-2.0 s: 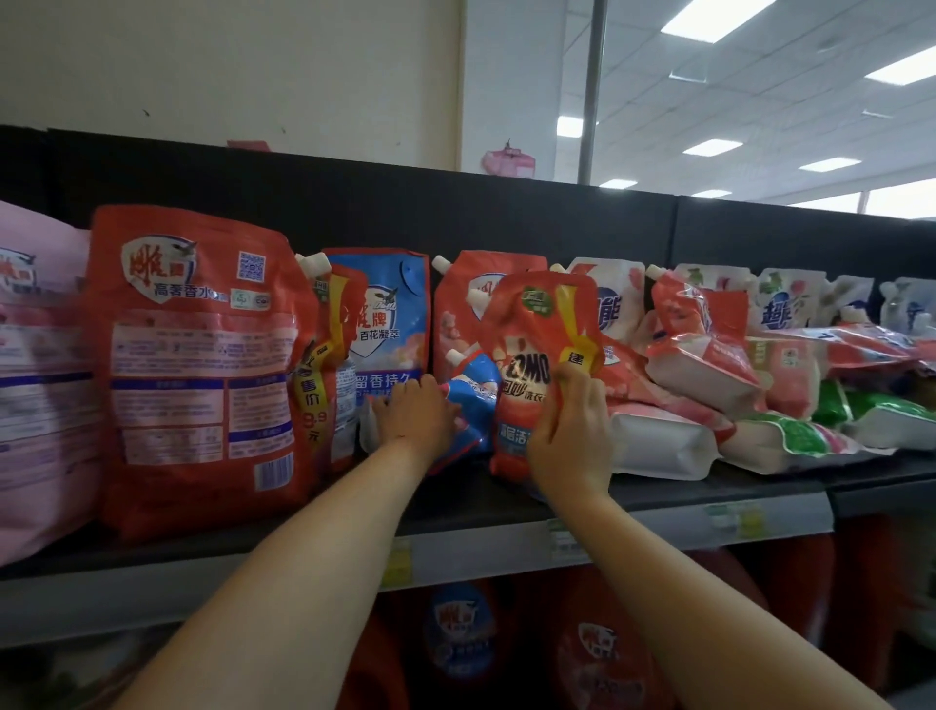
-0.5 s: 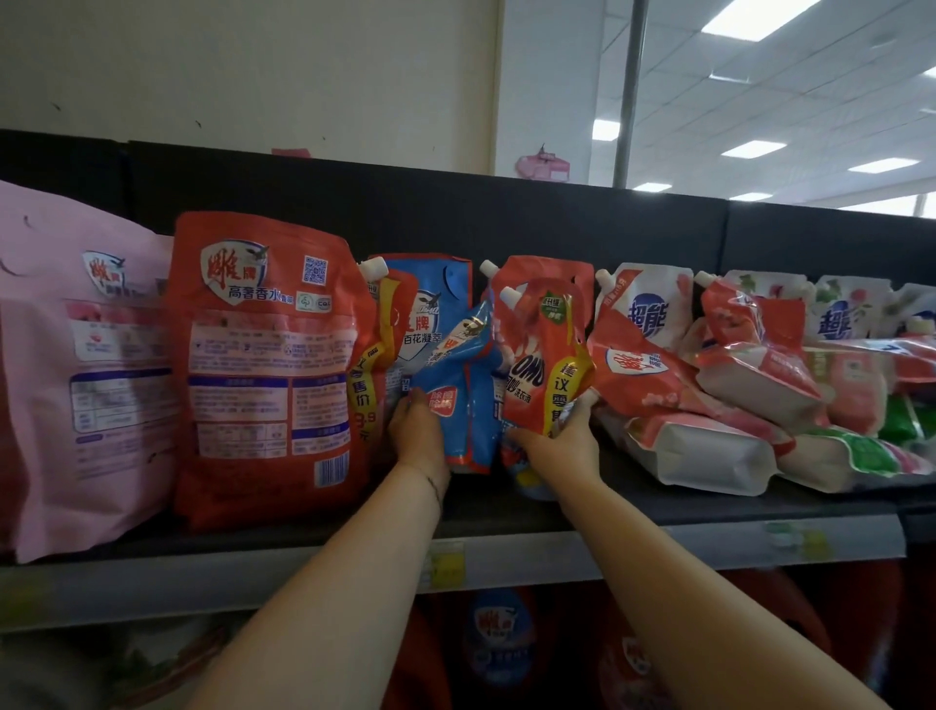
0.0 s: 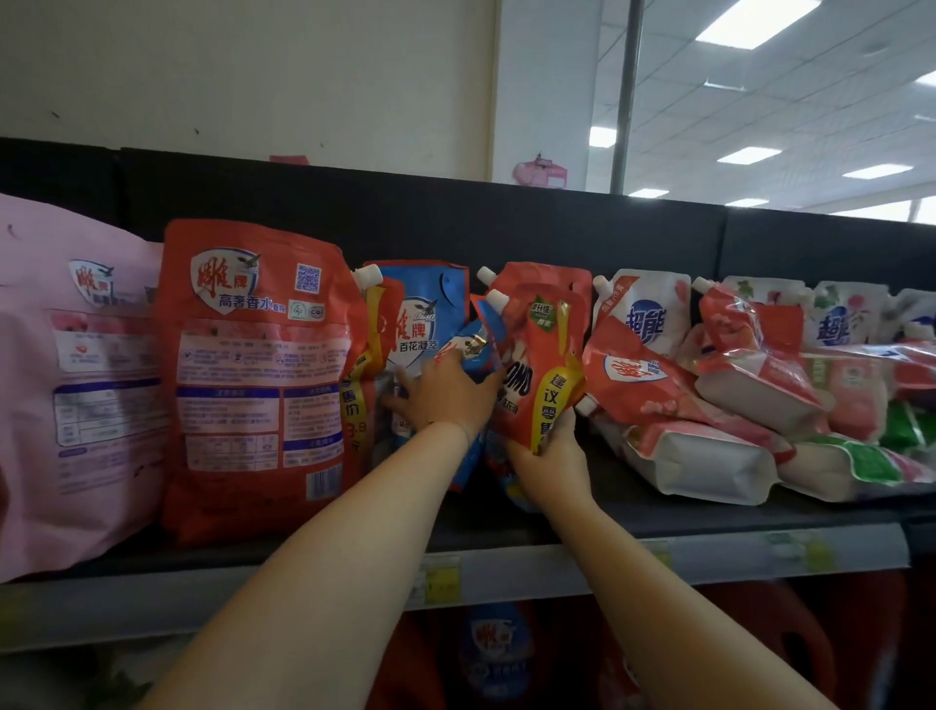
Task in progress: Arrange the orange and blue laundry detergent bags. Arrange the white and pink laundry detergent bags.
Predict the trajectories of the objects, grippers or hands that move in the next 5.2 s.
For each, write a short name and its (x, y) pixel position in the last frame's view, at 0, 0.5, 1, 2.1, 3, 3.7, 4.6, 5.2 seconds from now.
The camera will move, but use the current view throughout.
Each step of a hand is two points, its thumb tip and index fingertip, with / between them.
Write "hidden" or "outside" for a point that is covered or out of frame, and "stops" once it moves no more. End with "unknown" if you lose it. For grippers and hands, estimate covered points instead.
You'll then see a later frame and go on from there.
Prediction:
blue detergent pouch with red edges: (468, 384) (437, 365) (433, 369) (450, 372) stops
orange OMO detergent pouch: (535, 381) (515, 380) (513, 388) (535, 393) stops
orange-red Diao detergent pouch: (655, 386) (655, 386) (655, 386) (667, 392) (650, 367) (667, 371) (671, 380) (683, 379)
white and peach detergent pouch: (699, 458) (699, 458) (699, 458) (658, 453) (671, 459) (601, 372) (623, 384) (602, 393)
orange-red Diao detergent pouch: (758, 363) (758, 363) (758, 363) (758, 363) (758, 363) (758, 363) (758, 363) (767, 382)
left hand: (500, 365)/(465, 361) (431, 325)/(436, 321) (464, 426)/(416, 366) (613, 440)/(594, 429) (624, 403)/(635, 384) (596, 310)/(602, 319) (669, 370)/(682, 338) (805, 419)/(753, 385)
right hand: (506, 434)/(555, 398) (464, 443)/(540, 382) (466, 462)/(556, 389) (683, 431)/(686, 408) (662, 379)/(659, 390) (690, 345)/(657, 349) (691, 379)/(681, 374) (803, 370)/(793, 375)

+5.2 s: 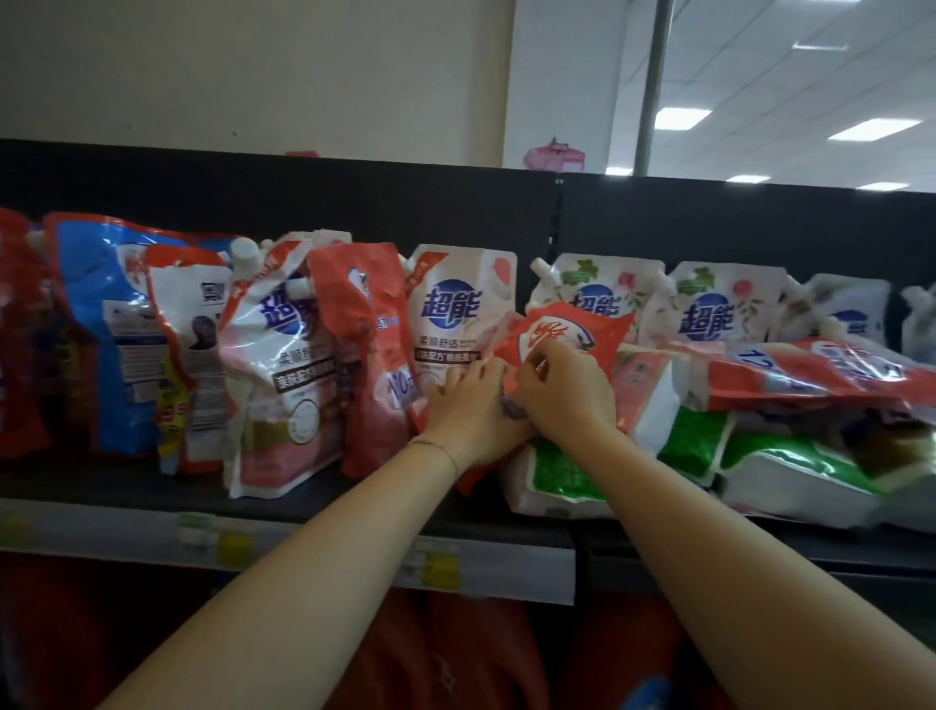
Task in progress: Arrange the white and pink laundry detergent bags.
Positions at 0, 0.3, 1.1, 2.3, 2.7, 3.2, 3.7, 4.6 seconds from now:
orange-red Diao detergent pouch: (534, 373) (522, 375) (456, 372) (476, 374) stops
white, pink and green floral detergent pouch: (563, 480) (563, 480) (563, 480) (602, 465) (618, 428) (546, 355) (435, 359) (437, 369)
white and peach detergent pouch: (643, 392) (643, 392) (595, 378) (600, 393) (561, 356) (561, 356) (561, 356) (590, 426)
left hand: (538, 417)/(506, 375) (547, 395)/(534, 399) (444, 364)/(449, 364) (621, 506)/(621, 498) (615, 379)/(592, 407) (454, 326)/(469, 366) (358, 374)/(345, 349) (564, 455)/(556, 451)
right hand: (528, 358)/(530, 365) (573, 340)/(574, 351) (540, 380)/(542, 380) (645, 388)/(629, 379) (667, 408)/(666, 374) (541, 470)/(548, 377) (466, 462)/(434, 362) (600, 407)/(612, 395)

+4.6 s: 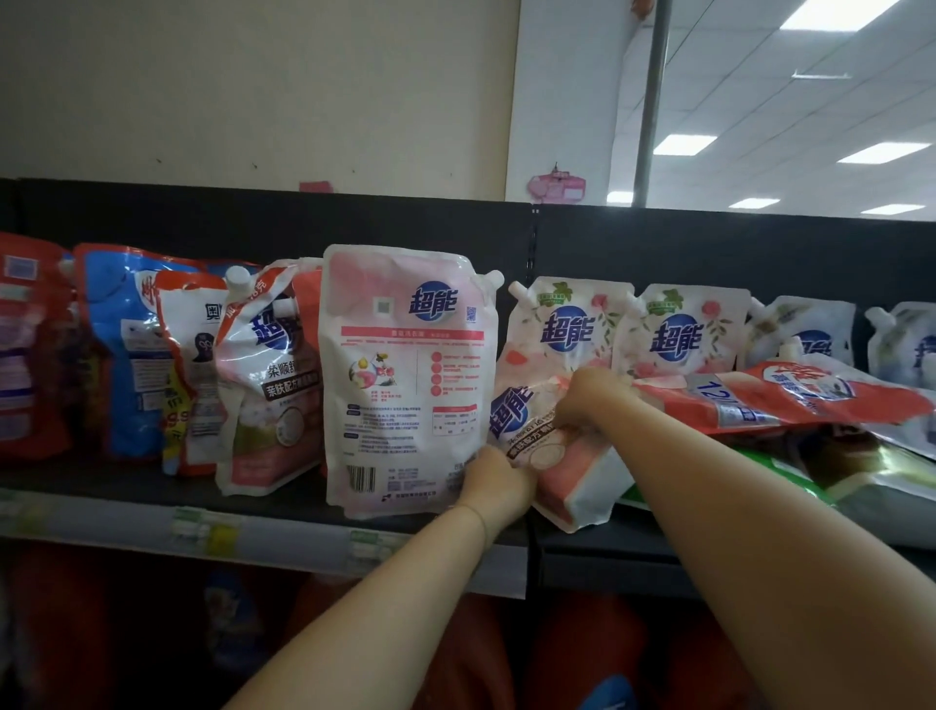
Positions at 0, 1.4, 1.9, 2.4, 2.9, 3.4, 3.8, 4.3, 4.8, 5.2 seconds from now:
white and peach detergent pouch: (553, 436) (541, 385) (543, 383) (534, 383) (540, 388) (529, 383) (536, 385) (536, 377) (530, 384) (530, 384)
white, pink and green floral detergent pouch: (641, 460) (641, 460) (641, 451) (612, 445) (609, 417) (609, 390) (625, 397) (645, 401) (673, 392) (613, 378)
orange-red Diao detergent pouch: (775, 397) (775, 397) (775, 397) (775, 397) (775, 397) (775, 397) (775, 397) (775, 397) (791, 408) (756, 415)
left hand: (527, 462)/(522, 459) (533, 401)/(530, 396) (600, 441)/(511, 376) (569, 431)/(498, 376) (551, 420)/(516, 370) (546, 408)/(520, 371) (565, 407)/(519, 377) (582, 436)/(548, 385) (664, 454)/(669, 442) (623, 461)/(636, 431)
right hand: (565, 419)/(578, 408) (544, 487)/(559, 414) (589, 446)/(554, 418) (572, 432)/(572, 432) (609, 373)/(607, 400) (631, 361)/(608, 379) (615, 387)/(645, 368) (636, 433)/(662, 371) (701, 403)/(688, 404) (781, 423)/(782, 446)

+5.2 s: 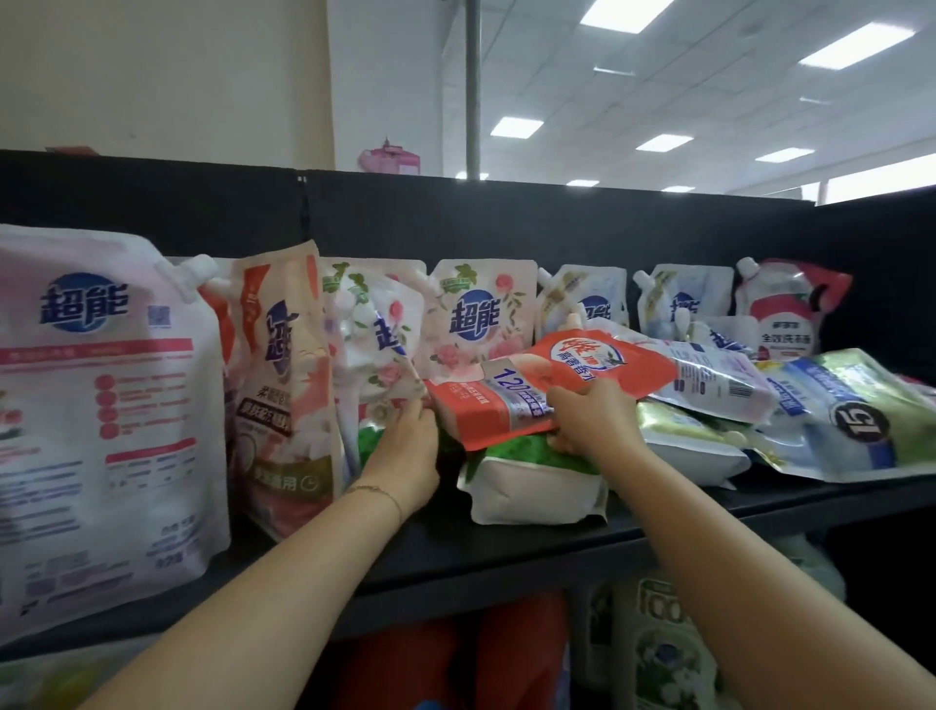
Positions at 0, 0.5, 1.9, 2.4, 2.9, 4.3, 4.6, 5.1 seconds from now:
orange-red Diao detergent pouch: (548, 385) (552, 378) (446, 379) (458, 380) stops
white, pink and green floral detergent pouch: (534, 479) (534, 479) (534, 479) (540, 462) (548, 466) (543, 376) stops
white, blue and gold '15' detergent pouch: (684, 444) (684, 444) (684, 444) (684, 444) (684, 444) (684, 444) (648, 441) (625, 438)
small white and pink detergent pouch: (705, 376) (705, 376) (705, 376) (705, 376) (705, 376) (705, 376) (694, 370) (673, 364)
left hand: (420, 458)/(433, 422) (513, 396)/(495, 378) (451, 418)/(442, 435) (493, 415)/(474, 443) (502, 398)/(510, 408) (577, 404)/(595, 386) (611, 407)/(598, 406) (589, 389)/(587, 406)
right hand: (556, 394)/(558, 418) (581, 404)/(570, 414) (476, 374)/(481, 372) (512, 432)/(500, 450) (538, 436)/(512, 455) (579, 420)/(575, 411) (640, 369)/(640, 343) (659, 353)/(643, 340)

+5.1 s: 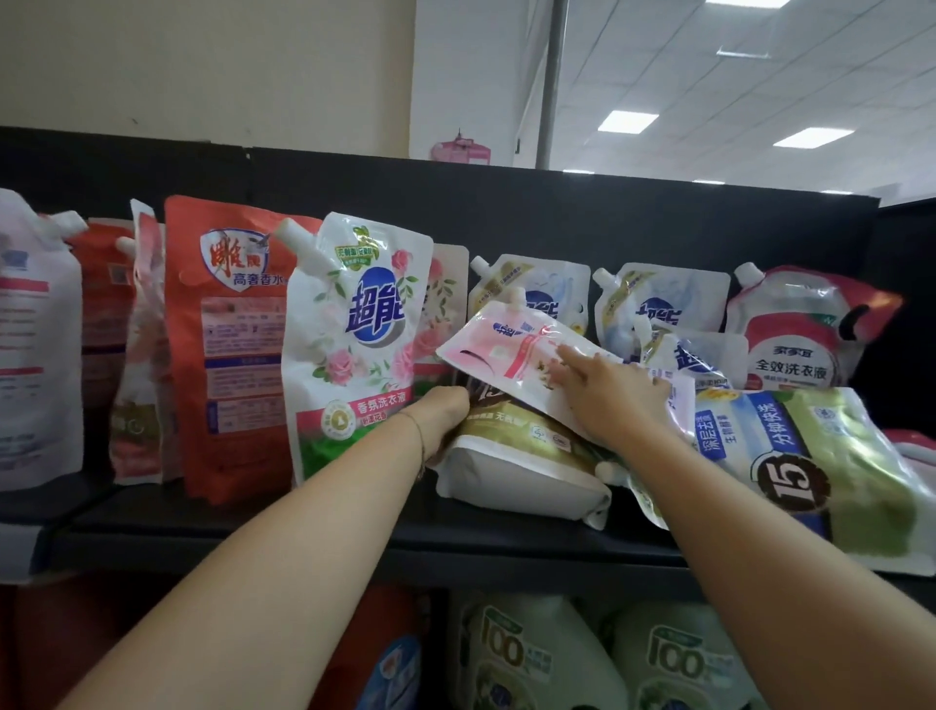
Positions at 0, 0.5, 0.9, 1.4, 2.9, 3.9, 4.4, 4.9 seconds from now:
white, blue and gold '15' detergent pouch: (519, 451) (526, 431) (489, 350) (461, 363) (456, 370) stops
small white and pink detergent pouch: (563, 373) (552, 329) (568, 330) (522, 362) (555, 363) stops
white, blue and gold '15' detergent pouch: (782, 468) (782, 468) (782, 468) (782, 468) (699, 424) (649, 392) (675, 393) (674, 392)
small white and blue detergent pouch: (698, 360) (698, 360) (698, 360) (698, 360) (698, 360) (698, 393) (695, 403) (700, 407)
left hand: (474, 389)/(480, 408) (499, 358)/(472, 379) (476, 318)/(463, 337) (483, 386)/(464, 333) (733, 524)/(647, 379) (714, 461)/(621, 353) (729, 440)/(662, 357) (718, 438)/(665, 354)
right hand: (559, 360)/(560, 344) (582, 319)/(569, 318) (582, 331)/(552, 335) (543, 373)/(539, 373) (680, 301)/(671, 365) (722, 354)/(702, 374) (719, 423)/(747, 425) (712, 376)/(702, 399)

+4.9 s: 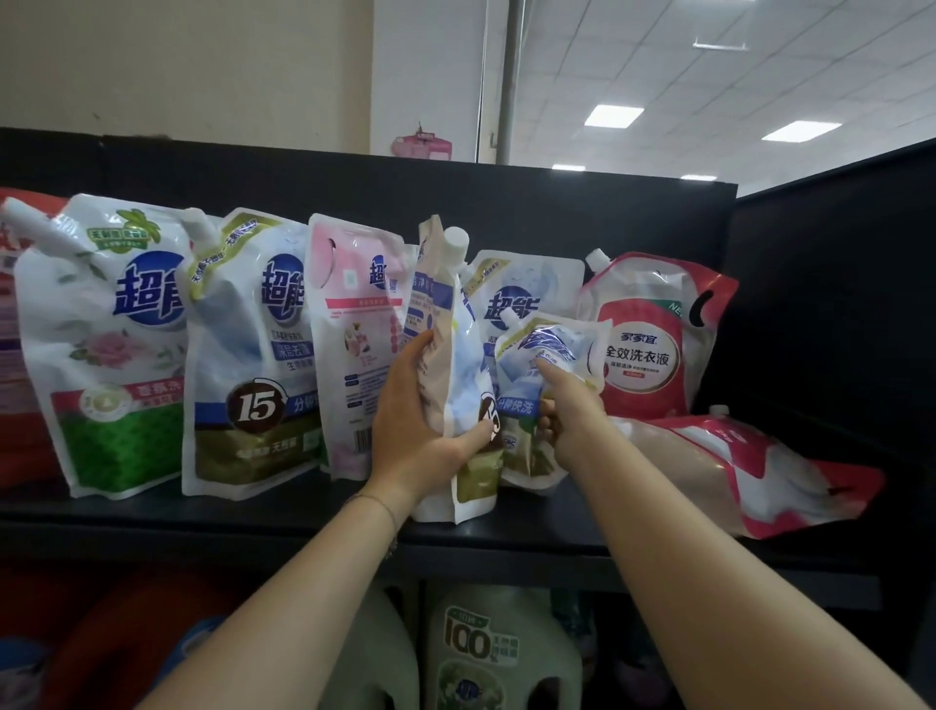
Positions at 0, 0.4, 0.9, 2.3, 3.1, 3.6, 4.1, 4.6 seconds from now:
small white and blue detergent pouch: (544, 392) (517, 368) (538, 376) stops
bright pink detergent pouch with handle: (746, 473) (746, 473) (746, 473) (721, 451) (679, 383) (649, 381) (650, 370) (605, 402)
left hand: (495, 419)/(437, 335) (496, 411)/(438, 338) (490, 414)/(445, 351) (680, 443)/(666, 413) (629, 458)/(615, 402) (673, 503)/(613, 450) (561, 474)/(544, 453) (217, 532)/(228, 468)
right hand: (533, 360)/(534, 384) (535, 328)/(533, 357) (547, 387)/(555, 368) (733, 449)/(729, 464) (671, 428)/(665, 417) (625, 446)/(648, 406) (557, 428)/(572, 410) (201, 494)/(218, 463)

